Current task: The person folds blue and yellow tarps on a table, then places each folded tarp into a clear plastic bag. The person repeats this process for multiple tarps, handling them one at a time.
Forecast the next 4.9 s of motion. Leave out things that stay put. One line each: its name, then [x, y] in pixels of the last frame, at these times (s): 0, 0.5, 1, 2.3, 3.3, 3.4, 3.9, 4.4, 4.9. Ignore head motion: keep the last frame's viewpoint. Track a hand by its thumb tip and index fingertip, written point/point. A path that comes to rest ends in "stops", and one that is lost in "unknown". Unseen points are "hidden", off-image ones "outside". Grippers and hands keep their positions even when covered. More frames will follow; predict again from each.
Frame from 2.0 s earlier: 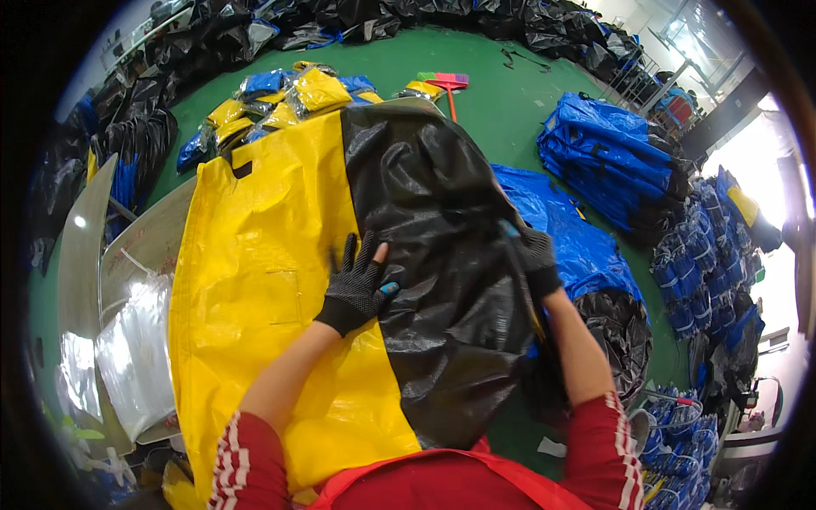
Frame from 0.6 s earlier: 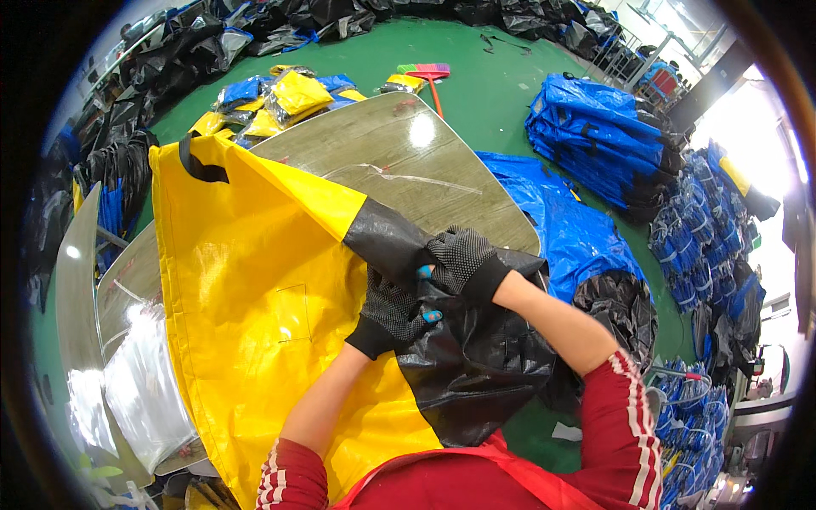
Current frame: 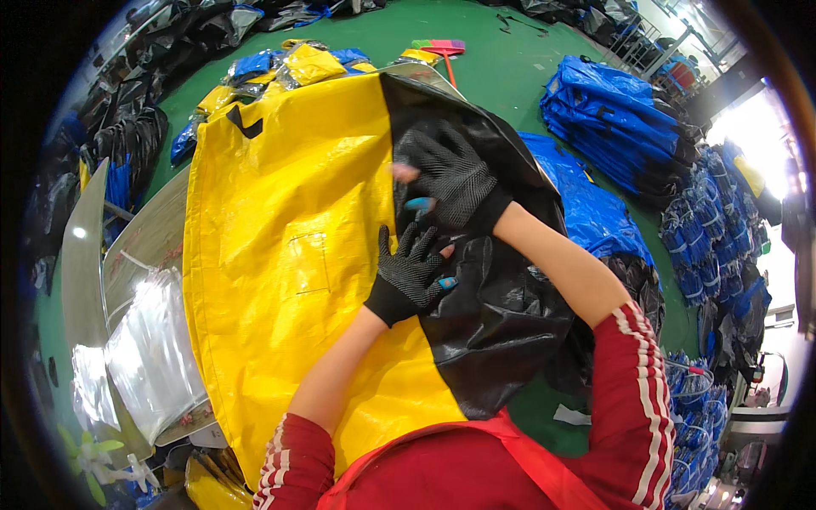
yellow and black tarp: [357, 261] [352, 267] [368, 313] [361, 304] [367, 280] [366, 280] [339, 260] [366, 266] [344, 270]
left hand: [453, 283]/[452, 247] [397, 234]/[398, 194] [213, 287]/[224, 272] [180, 242]/[173, 243] [349, 290]/[364, 272] [319, 302]/[334, 283] [217, 343]/[213, 336] [207, 335]/[206, 326] [200, 366]/[197, 380]
right hand: [428, 182]/[417, 160] [404, 123]/[405, 112] [447, 228]/[424, 219] [425, 241]/[424, 200] [437, 238]/[448, 227] [438, 236]/[447, 227] [446, 226]/[457, 216] [442, 240]/[463, 223] [439, 237]/[456, 221]

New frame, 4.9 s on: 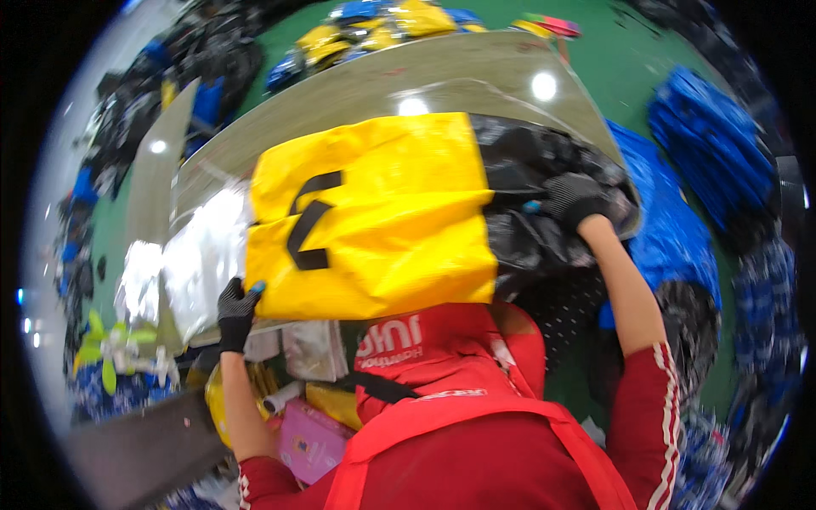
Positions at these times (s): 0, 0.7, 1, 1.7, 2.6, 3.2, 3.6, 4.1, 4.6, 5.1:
yellow and black tarp: [427, 214] [436, 221] [445, 218] [444, 235] [441, 181] [447, 205] [471, 264] [472, 260] [510, 221] [458, 234]
left hand: [257, 276]/[250, 289] [289, 246]/[268, 217] [475, 221]/[492, 192] [486, 252]/[501, 218] [254, 223]/[259, 218] [238, 225]/[231, 216] [274, 331]/[278, 318] [386, 334]/[389, 326] [476, 228]/[477, 190] [453, 197]/[456, 154]
right hand: [529, 207]/[548, 196] [532, 216]/[551, 201] [530, 261]/[529, 224] [482, 157]/[490, 142] [556, 113]/[572, 126] [590, 150]/[584, 145] [661, 230]/[653, 224] [658, 211]/[643, 208] [614, 262]/[586, 239] [541, 232]/[535, 230]

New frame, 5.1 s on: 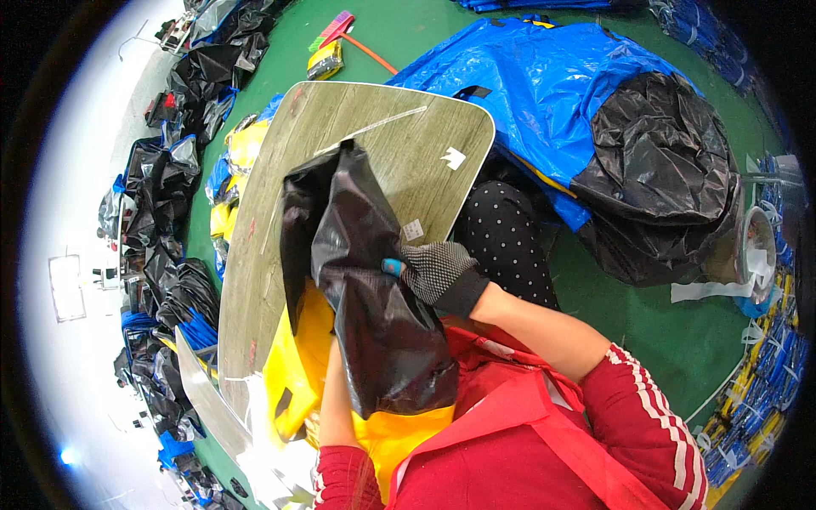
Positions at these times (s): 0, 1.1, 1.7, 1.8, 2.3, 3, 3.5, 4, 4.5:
yellow and black tarp: [357, 312] [337, 298] [337, 311] [343, 321] [344, 306] [327, 316] [334, 300] [352, 297] [359, 287]
left hand: [349, 278]/[314, 255] [396, 291]/[377, 272] [268, 391]/[258, 388] [266, 400]/[258, 399] [415, 287]/[377, 247] [519, 315]/[509, 263] [335, 293]/[304, 270] [280, 349]/[270, 363] [280, 332]/[256, 331]
right hand: [389, 261]/[399, 252] [326, 109]/[330, 98] [389, 78]/[382, 50] [396, 49]/[395, 25] [434, 156]/[439, 116] [241, 187]/[247, 176] [316, 241]/[290, 233] [332, 136]/[326, 116] [312, 139]/[312, 107]

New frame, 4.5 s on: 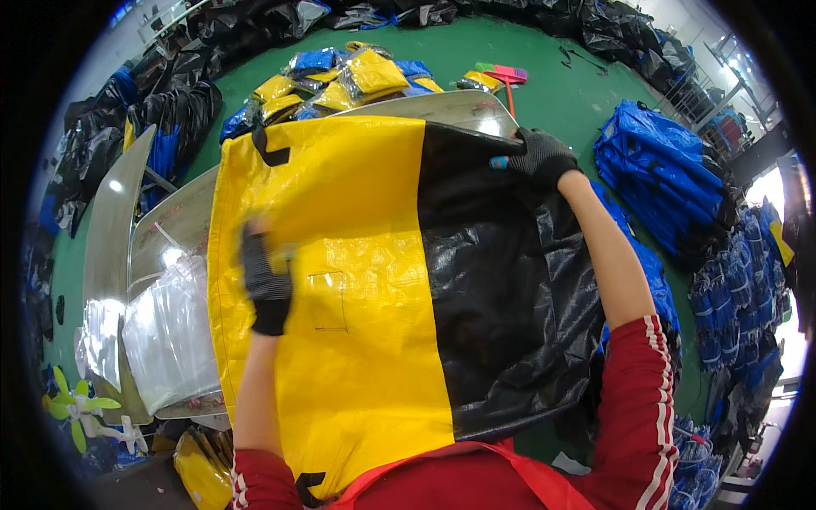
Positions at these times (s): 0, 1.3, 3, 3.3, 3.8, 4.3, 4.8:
yellow and black tarp: [395, 287] [381, 337] [381, 293] [390, 290] [397, 301] [401, 299] [394, 291]
left hand: [293, 255]/[274, 230] [323, 297]/[310, 260] [232, 384]/[223, 368] [323, 330]/[317, 292] [423, 327]/[447, 305] [288, 360]/[304, 336] [236, 352]/[226, 341]
right hand: [500, 160]/[517, 140] [489, 251]/[491, 217] [480, 273]/[498, 260] [479, 265]/[497, 254] [500, 299]/[500, 288] [465, 241]/[482, 234] [476, 232]/[490, 223]

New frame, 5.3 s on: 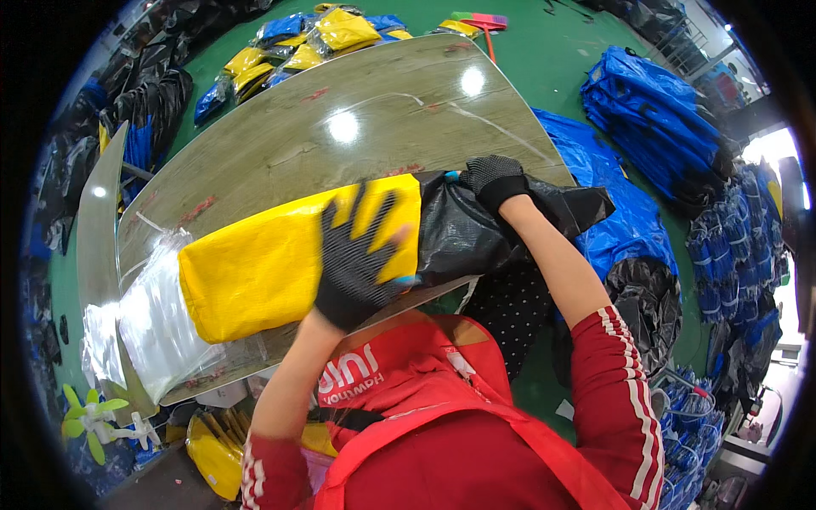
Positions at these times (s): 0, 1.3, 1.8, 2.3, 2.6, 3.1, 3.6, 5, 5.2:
yellow and black tarp: [376, 242] [359, 266] [346, 271] [335, 268] [362, 257] [409, 245] [428, 248] [421, 284] [419, 285]
clear plastic bag: hidden [169, 312] [169, 312] [169, 312] [169, 312] [169, 312] [169, 312] [186, 309] [265, 300]
left hand: [390, 264]/[379, 218] [354, 276]/[346, 242] [237, 308]/[226, 293] [228, 317]/[229, 297] [278, 250]/[283, 221] [486, 293]/[503, 264] [483, 257]/[507, 232] [218, 287]/[208, 285] [316, 286]/[297, 263]
right hand: [459, 176]/[474, 174] [362, 287]/[372, 227] [319, 258]/[327, 215] [322, 273]/[321, 233] [381, 277]/[381, 259] [356, 297]/[352, 282] [440, 300]/[471, 247] [469, 296]/[458, 269] [469, 286]/[458, 260]

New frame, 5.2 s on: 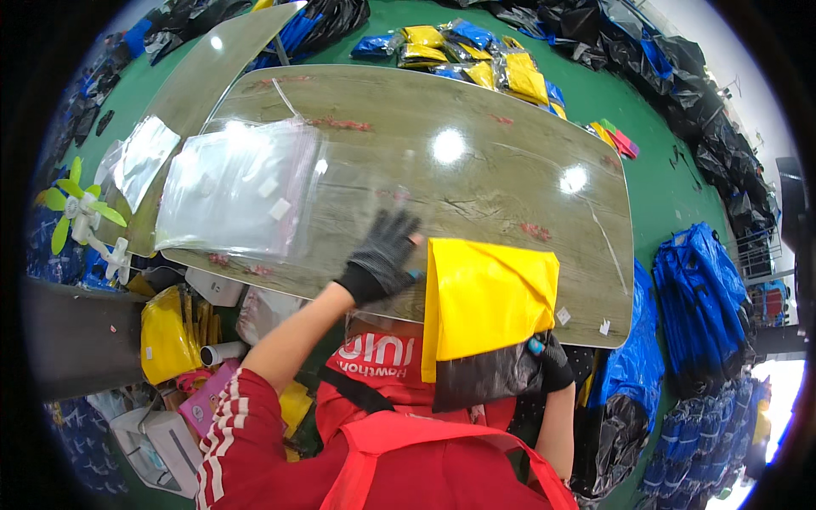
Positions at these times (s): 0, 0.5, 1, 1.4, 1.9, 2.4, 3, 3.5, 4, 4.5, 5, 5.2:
yellow and black tarp: [488, 319] [498, 293] [484, 299] [407, 333] [415, 336] [409, 339] [408, 342] [417, 348] [465, 366] [473, 370] [462, 378] [464, 366]
clear plastic bag: [357, 242] [355, 243] [360, 235] [364, 227] [425, 210] [420, 216] [434, 222] [464, 251] [513, 287] [511, 285] [491, 315] [480, 329]
left hand: [410, 263]/[408, 234] [392, 248]/[389, 239] [389, 245]/[387, 237] [379, 278]/[380, 273] [385, 292]/[404, 270] [357, 261]/[355, 247] [369, 268]/[373, 263] [395, 294]/[393, 278] [417, 361]/[410, 338] [427, 345]/[420, 339] [416, 403]/[423, 370] [409, 382]/[413, 353]
right hand: [531, 343]/[526, 319] [548, 302]/[540, 281] [527, 299]/[518, 284] [492, 268]/[469, 274] [493, 290]/[486, 288] [485, 299]/[491, 289] [491, 316]/[490, 308] [501, 347]/[497, 338] [495, 385]/[503, 367] [529, 356]/[519, 348] [480, 424]/[490, 389] [474, 427]/[482, 393]

